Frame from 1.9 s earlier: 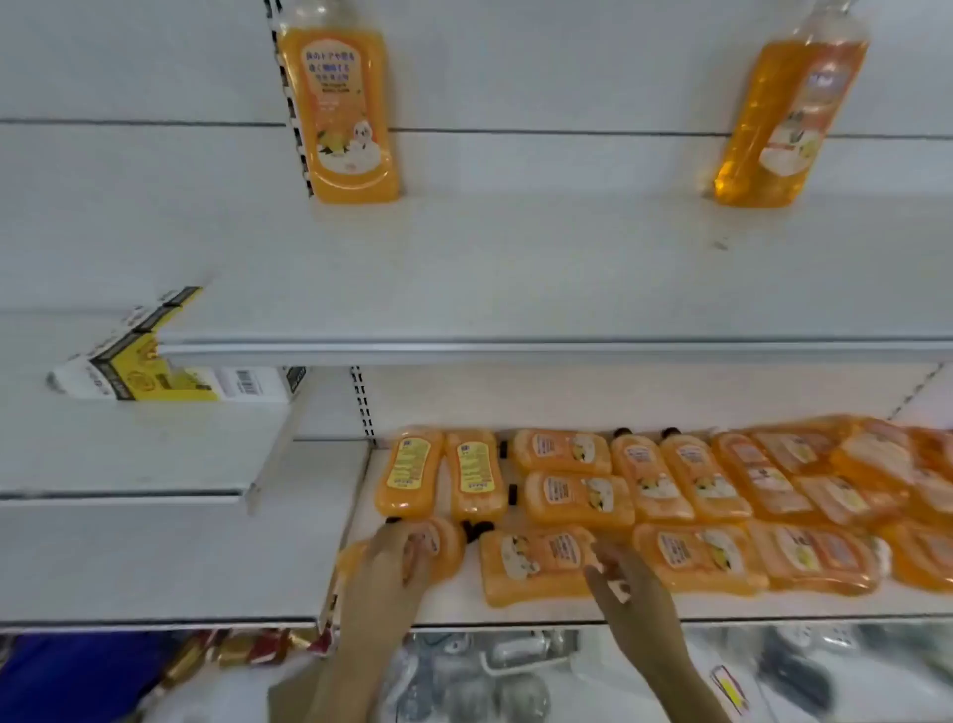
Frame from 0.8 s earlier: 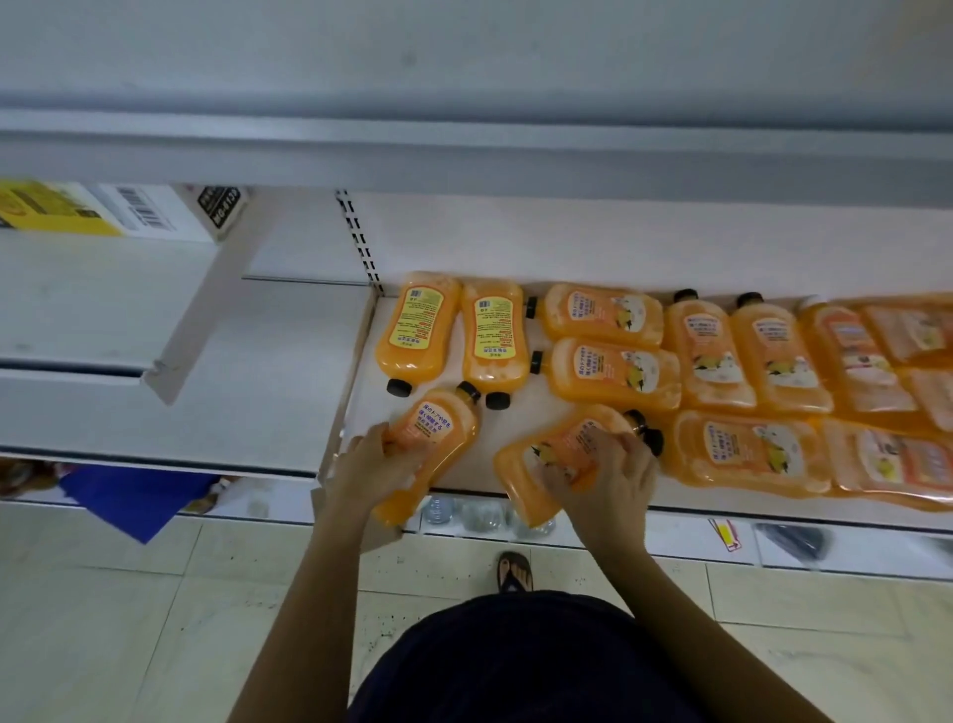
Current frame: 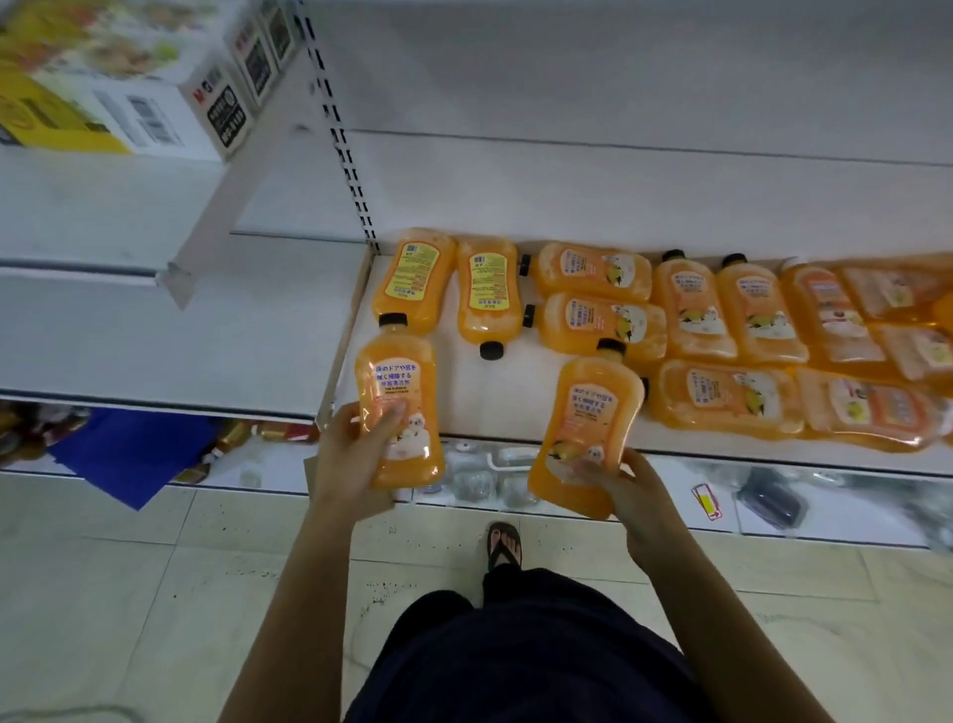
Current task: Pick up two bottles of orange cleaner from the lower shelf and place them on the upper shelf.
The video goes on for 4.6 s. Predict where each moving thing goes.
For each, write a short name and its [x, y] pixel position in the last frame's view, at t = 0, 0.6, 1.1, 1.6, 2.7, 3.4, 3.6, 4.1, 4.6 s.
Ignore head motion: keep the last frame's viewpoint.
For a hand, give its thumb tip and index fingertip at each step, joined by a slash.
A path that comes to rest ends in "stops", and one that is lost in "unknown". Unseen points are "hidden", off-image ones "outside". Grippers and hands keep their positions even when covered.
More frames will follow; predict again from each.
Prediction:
orange cleaner bottle with black cap: [398, 405] [190, 495] hidden outside outside outside outside hidden hidden
orange cleaner bottle with black cap: [588, 432] outside hidden hidden outside outside outside hidden hidden
left hand: [401, 402]/[390, 399] [207, 540]/[175, 449] unknown
right hand: [570, 459]/[592, 441] outside/[827, 581] unknown

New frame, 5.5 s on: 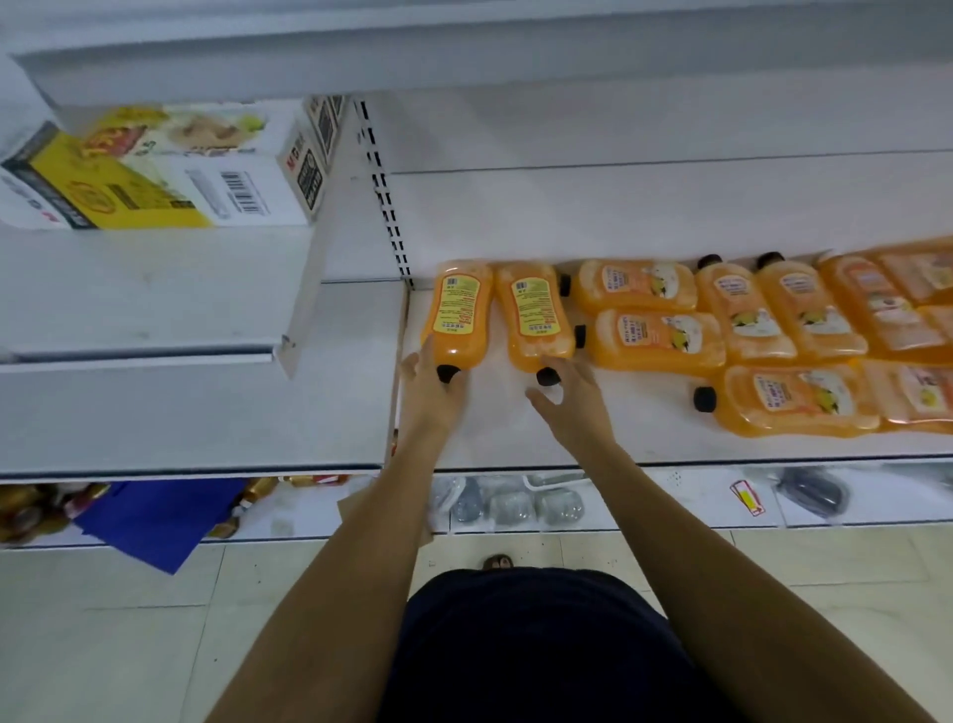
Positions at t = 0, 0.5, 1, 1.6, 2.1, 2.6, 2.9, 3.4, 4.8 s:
orange cleaner bottle with black cap: [457, 315] [468, 367] [472, 387] [460, 413] [463, 397] [475, 352] [439, 351] [433, 364] [464, 641]
orange cleaner bottle with black cap: [536, 316] [546, 363] [547, 386] [575, 409] [596, 422] [566, 413] [555, 411] [563, 405] outside
left hand: [460, 368]/[444, 334] [490, 425]/[454, 395] [496, 404]/[480, 363] [467, 484]/[459, 399] [478, 449]/[465, 366] [489, 373]/[460, 328] [438, 324]/[439, 300] [438, 336]/[415, 311] outside/[368, 628]
right hand: [528, 386]/[540, 357] [543, 437]/[547, 422] [532, 418]/[546, 366] [572, 461]/[577, 386] [578, 504]/[596, 419] [534, 488]/[572, 411] [571, 456]/[570, 391] [576, 380]/[589, 384] outside

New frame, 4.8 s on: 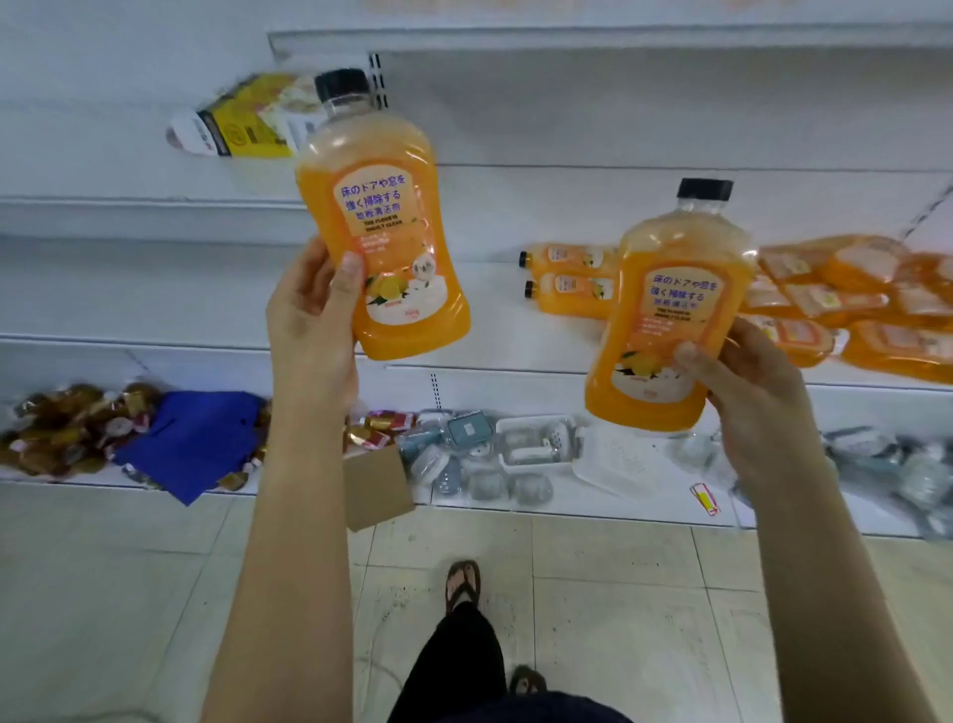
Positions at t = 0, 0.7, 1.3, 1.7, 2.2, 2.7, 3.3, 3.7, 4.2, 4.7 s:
orange cleaner bottle with black cap: [383, 227] outside outside outside outside outside outside stops
orange cleaner bottle with black cap: [670, 313] outside outside outside outside outside outside stops
left hand: [354, 255]/[350, 233] outside outside outside outside outside outside [559, 300]/[556, 276] [543, 369]/[538, 356] [577, 296]/[574, 279]
right hand: [683, 348]/[684, 309] outside outside outside outside outside outside [710, 340]/[721, 305] [677, 428]/[699, 406] [667, 346]/[691, 312]

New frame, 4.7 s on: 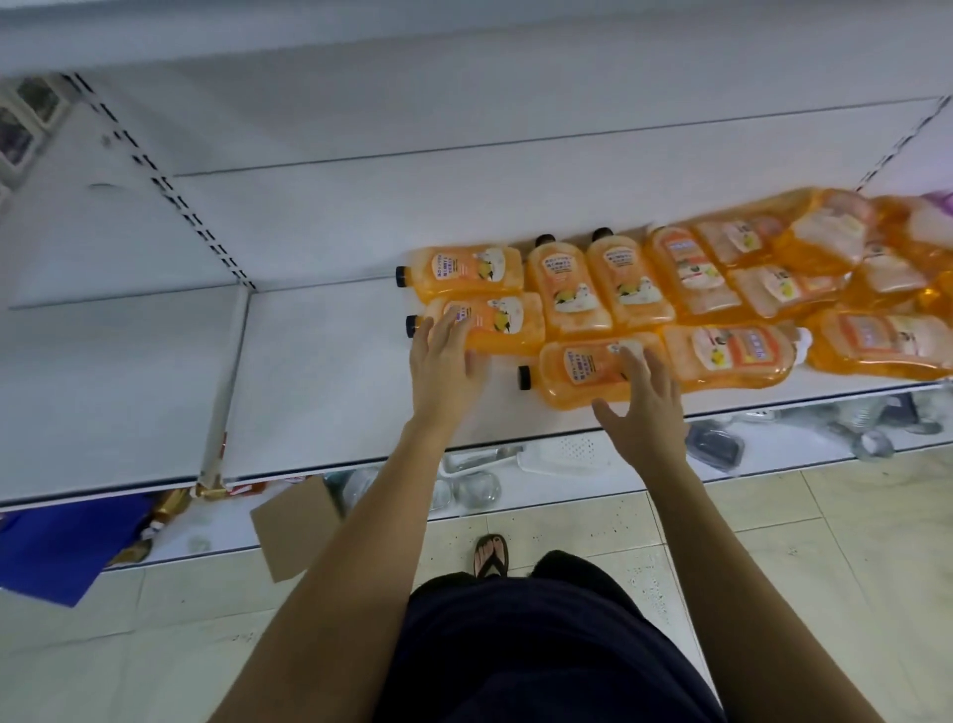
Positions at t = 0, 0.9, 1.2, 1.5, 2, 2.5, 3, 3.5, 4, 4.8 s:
orange cleaner bottle with black cap: [481, 322] [417, 371] [413, 382] [408, 393] [404, 443] [228, 449] hidden hidden hidden hidden
orange cleaner bottle with black cap: [599, 368] [567, 373] [548, 403] [567, 404] [571, 412] [556, 402] [528, 714] hidden outside outside
left hand: [472, 346]/[466, 316] [456, 360]/[436, 361] [449, 370]/[368, 370] [415, 379]/[392, 407] [411, 447]/[386, 449] [235, 488]/[209, 465] unknown
right hand: [597, 397]/[623, 346] [543, 423]/[595, 387] [546, 398]/[585, 366] [557, 408]/[572, 417] [581, 429]/[588, 421] [561, 455]/[569, 421] unknown

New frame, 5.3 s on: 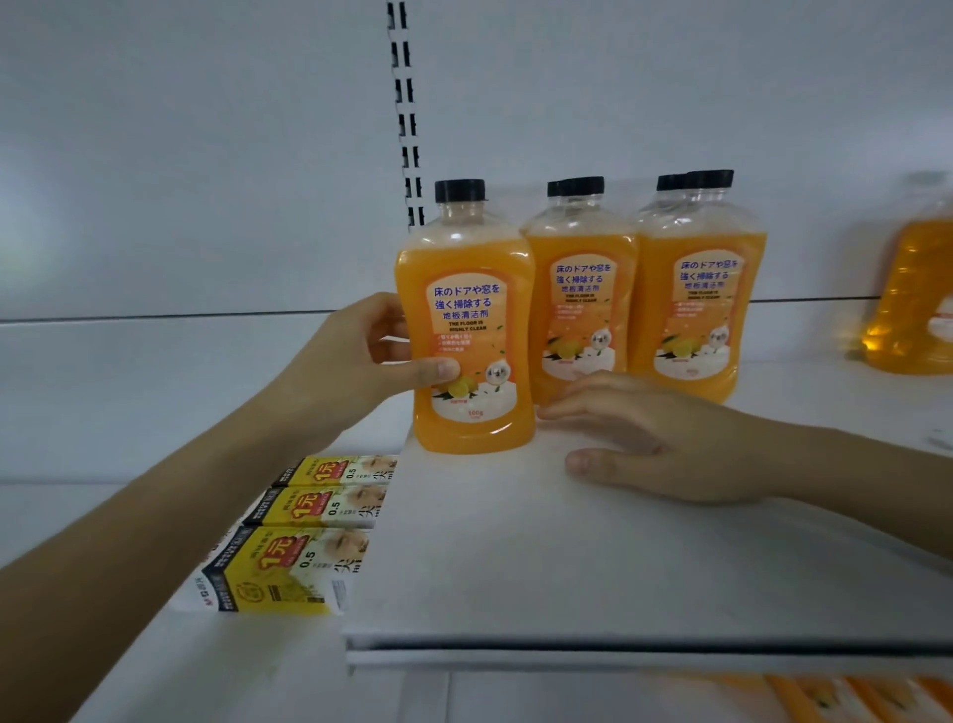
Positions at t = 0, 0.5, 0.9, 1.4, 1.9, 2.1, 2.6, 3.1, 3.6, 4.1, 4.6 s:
orange cleaner bottle with black cap: [468, 325] [461, 321] [470, 321] [457, 295] stops
orange cleaner bottle with black cap: [695, 652] [695, 652] [695, 652] [695, 652] [695, 652] [695, 652] [695, 652] [688, 641] [705, 695] outside outside
orange cleaner bottle with black cap: [819, 698] [819, 698] [819, 698] [819, 698] [819, 698] [819, 698] [819, 698] [815, 684] outside outside outside
left hand: [461, 357]/[451, 302] [456, 351]/[445, 300] [466, 358]/[430, 280] [591, 360]/[548, 251] outside outside outside/[707, 694] [745, 694]/[702, 618] outside/[740, 694] outside outside
right hand: [559, 467]/[521, 423] [551, 474]/[521, 438] [550, 469]/[521, 427] [773, 565]/[674, 453] outside outside outside outside/[826, 689] outside outside outside

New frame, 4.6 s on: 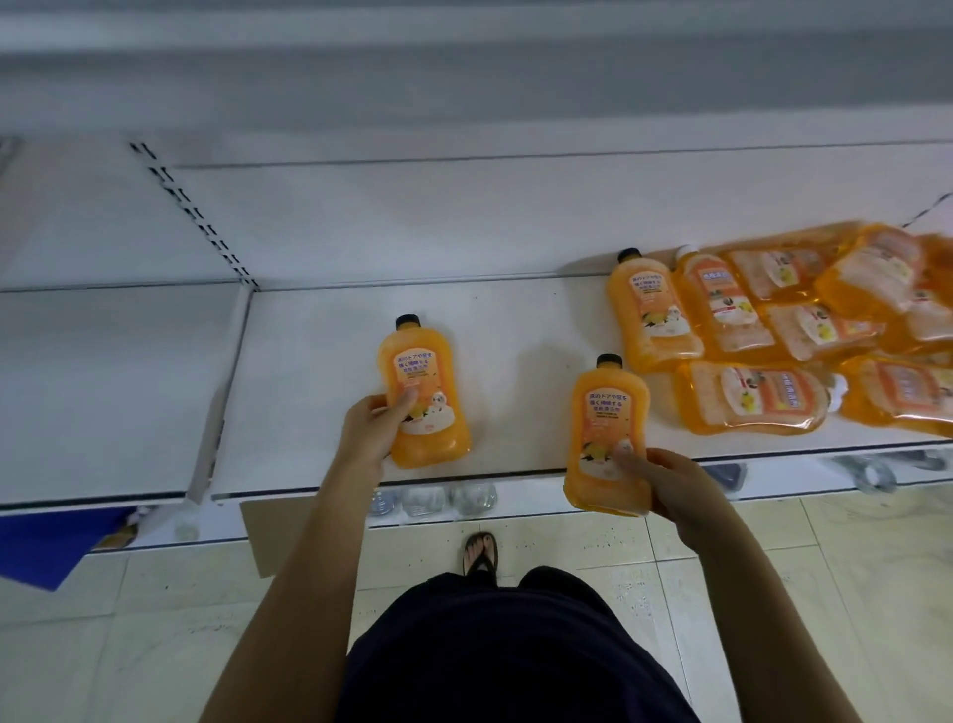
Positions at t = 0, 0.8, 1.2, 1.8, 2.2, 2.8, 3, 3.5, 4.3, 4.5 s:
orange cleaner bottle with black cap: [421, 394] outside hidden hidden hidden hidden hidden hidden hidden hidden
orange cleaner bottle with black cap: [608, 438] outside hidden hidden hidden hidden hidden hidden hidden hidden
left hand: [416, 384]/[412, 393] outside unknown
right hand: [609, 446]/[613, 450] outside unknown

